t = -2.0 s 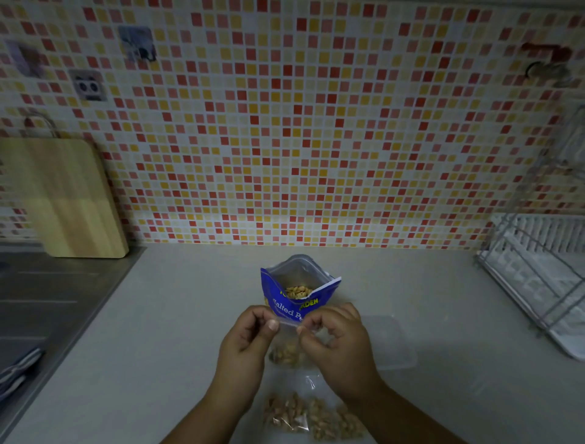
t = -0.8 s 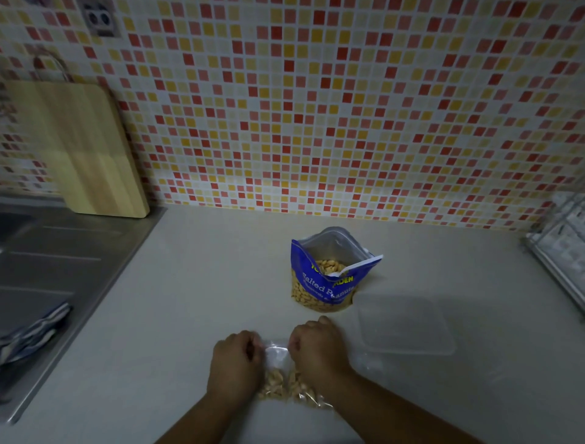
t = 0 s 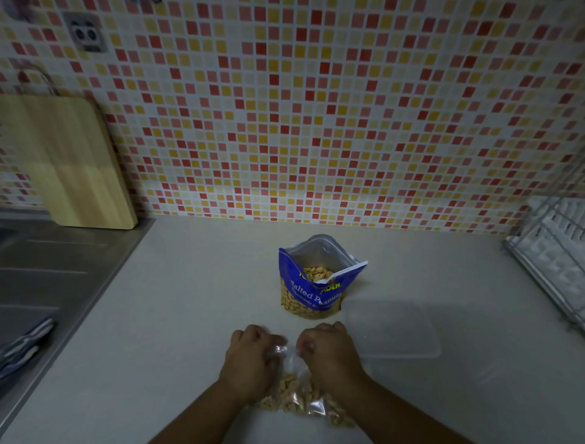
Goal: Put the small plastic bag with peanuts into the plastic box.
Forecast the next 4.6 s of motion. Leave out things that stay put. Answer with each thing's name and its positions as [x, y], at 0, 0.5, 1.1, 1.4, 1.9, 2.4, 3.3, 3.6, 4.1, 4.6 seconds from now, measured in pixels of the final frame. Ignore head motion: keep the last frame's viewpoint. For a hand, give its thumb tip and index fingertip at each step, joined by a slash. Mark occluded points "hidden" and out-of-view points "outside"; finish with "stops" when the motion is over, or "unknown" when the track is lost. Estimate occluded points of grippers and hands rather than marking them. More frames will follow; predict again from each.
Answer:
small clear bag of peanuts: [290, 380] [306, 345] [313, 347] [313, 346] [301, 379] [287, 382] [301, 411] stops
small clear bag of peanuts: [314, 398] [314, 398] [314, 398] [314, 398] [314, 398] [314, 398] [317, 378] [319, 366] [323, 356] [326, 352]
left hand: [280, 354]/[287, 336] [296, 341]/[299, 345] [296, 322]/[299, 331] [288, 324]/[290, 333] [278, 342]/[281, 353] [266, 358]/[269, 358] [311, 350]/[313, 354] [317, 347]/[314, 355] [315, 328]/[316, 332] [305, 323]/[305, 328]
right hand: [301, 339]/[297, 339] [312, 342]/[307, 329] [318, 326]/[322, 330] [325, 329]/[326, 333] [314, 342]/[314, 345] [308, 380]/[316, 374] [330, 343]/[320, 335] [324, 352]/[325, 348] [328, 335]/[330, 335] [338, 328]/[339, 332]

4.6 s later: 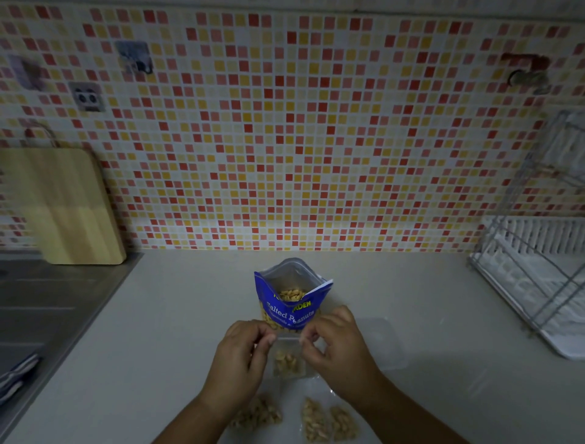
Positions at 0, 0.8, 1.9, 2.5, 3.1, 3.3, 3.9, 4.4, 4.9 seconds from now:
small clear bag of peanuts: [288, 357] [282, 384] [283, 407] stops
small clear bag of peanuts: [314, 415] [314, 415] [311, 412] [305, 360] [296, 356] [294, 355] [277, 391] [289, 409] [289, 409]
left hand: [272, 335]/[273, 340] [265, 365]/[264, 377] [288, 386]/[298, 367] [303, 350]/[304, 346] [280, 335]/[280, 329] [280, 346]/[278, 351] [258, 369]/[262, 377] [284, 373]/[287, 360] [319, 390]/[313, 381]
right hand: [304, 339]/[305, 343] [297, 357]/[293, 360] [318, 406]/[324, 389] [306, 351]/[308, 348] [318, 339]/[314, 343] [311, 348]/[312, 354] [298, 407]/[303, 389] [315, 359]/[321, 357] [341, 388]/[350, 390]

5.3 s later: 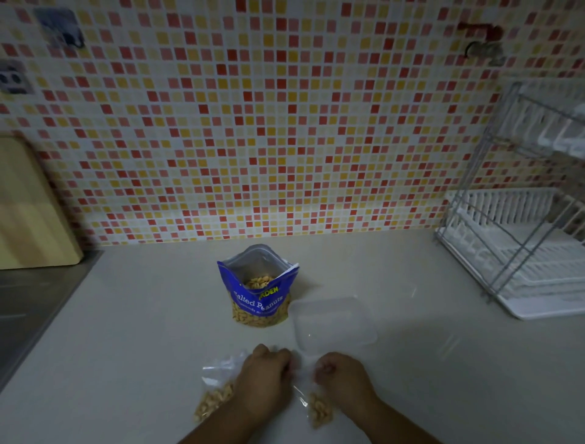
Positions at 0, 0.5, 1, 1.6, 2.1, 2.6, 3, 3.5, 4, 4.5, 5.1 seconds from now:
small clear bag of peanuts: [314, 395] [289, 354] [252, 363] [229, 380] [248, 389] hidden hidden hidden hidden hidden hidden
clear plastic box lid: [333, 324] [333, 324] [333, 324] [333, 324] [333, 324] [320, 321] [324, 325] [323, 355] [325, 353] [331, 348] [329, 424]
clear plastic box: [332, 328] [332, 328] [332, 328] [332, 328] [332, 328] [332, 328] [323, 319] [323, 352] [322, 358] [325, 357] [324, 342]
left hand: [287, 371]/[288, 368] [283, 339]/[282, 338] [249, 327]/[252, 328] [216, 357]/[222, 363] [219, 358]/[224, 358] [305, 360]/[290, 320] [313, 355]/[294, 312] [307, 389]/[285, 311] [304, 398]/[276, 318] [311, 394]/[292, 339] [307, 371]/[287, 324]
right hand: [310, 376]/[304, 374] [294, 338]/[293, 329] [261, 326]/[264, 325] [259, 355]/[252, 361] [256, 344]/[252, 344] [312, 343]/[311, 286] [332, 357]/[312, 295] [325, 388]/[307, 319] [320, 381]/[310, 312] [334, 379]/[331, 307] outside/[308, 381]

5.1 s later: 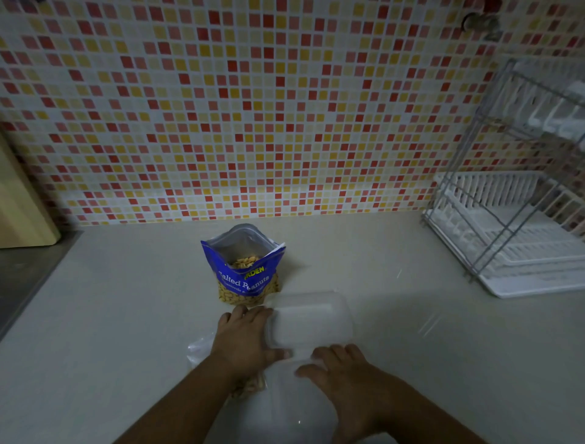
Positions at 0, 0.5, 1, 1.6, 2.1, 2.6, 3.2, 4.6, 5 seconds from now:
small clear bag of peanuts: [198, 352] [198, 352] [198, 352] [194, 375] [195, 377] [186, 378] [236, 320] [301, 324] [298, 316]
small clear bag of peanuts: [211, 374] [211, 374] [211, 374] [213, 368] [215, 368] [206, 365] [263, 318] [314, 322] [319, 316]
left hand: [292, 349]/[273, 303] [292, 347]/[273, 300] [182, 333]/[181, 319] [206, 361]/[201, 339] [203, 353]/[211, 343] [191, 359]/[198, 355] [253, 303]/[256, 297] [291, 309]/[295, 309] [242, 359]/[237, 331]
right hand: [325, 430]/[293, 358] [320, 434]/[306, 392] [248, 350]/[245, 325] [234, 349]/[233, 328] [239, 342]/[232, 330] [215, 349]/[218, 316] [266, 295]/[269, 294] [308, 304]/[308, 303] [259, 364]/[267, 349]

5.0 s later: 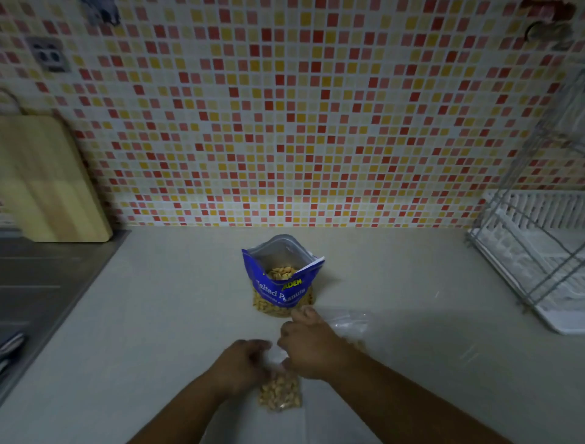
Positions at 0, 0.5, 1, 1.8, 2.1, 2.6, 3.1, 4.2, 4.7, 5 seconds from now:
small clear bag of peanuts: [278, 386] [274, 389] [277, 350] [353, 339] [345, 339] hidden hidden hidden hidden hidden
small clear bag of peanuts: [282, 388] [280, 390] [280, 350] [352, 340] [345, 341] hidden hidden hidden hidden hidden
small clear bag of peanuts: [280, 386] [278, 389] [279, 349] [354, 338] [346, 338] [351, 343] stops
clear plastic box lid: [336, 414] [336, 414] [336, 414] [336, 414] [336, 414] [336, 414] [336, 414] [343, 425] [346, 428] [343, 431]
left hand: [275, 372]/[270, 341] [272, 380]/[267, 370] [281, 345]/[283, 333] [330, 328]/[328, 304] [329, 332]/[327, 307] [328, 369]/[307, 303] [332, 373]/[314, 300] [330, 373]/[308, 299] stops
right hand: [293, 379]/[300, 364] [282, 355]/[279, 340] [291, 341]/[293, 335] [354, 321]/[354, 302] [352, 356]/[352, 338] [351, 418]/[333, 411] [349, 417]/[336, 411] outside/[336, 381] outside/[334, 383] outside/[330, 380]

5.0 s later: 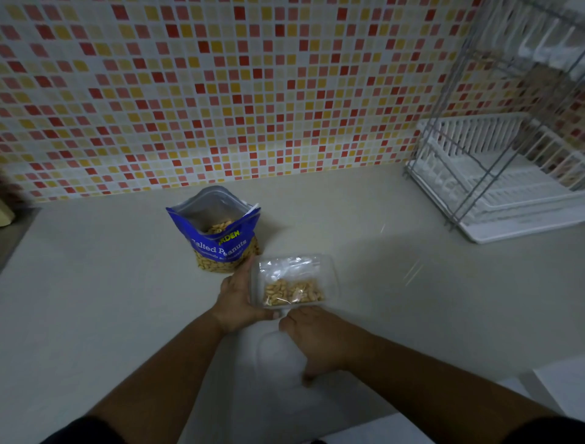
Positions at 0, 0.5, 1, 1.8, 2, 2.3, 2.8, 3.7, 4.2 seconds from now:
clear plastic box lid: [300, 360] [305, 352] [293, 281] [293, 286] [293, 286] [292, 287] [295, 286] [296, 264] [296, 262]
clear plastic box: [294, 282] [295, 281] [293, 286] [291, 285] [291, 285] [291, 286] [295, 288] [296, 264] [297, 263]
left hand: [281, 315]/[255, 253] [281, 314]/[257, 253] [285, 317]/[259, 256] [282, 320]/[249, 254] [282, 320]/[255, 254] [282, 322]/[252, 253] [256, 280]/[248, 260] [259, 259]/[261, 266] [253, 257]/[257, 263]
right hand: [305, 375]/[281, 320] [297, 325]/[284, 320] [296, 248]/[287, 247] [290, 252]/[280, 254] [289, 252]/[278, 255] [287, 254]/[279, 246] [331, 259]/[327, 247] [328, 242]/[325, 234] [331, 241]/[328, 230]

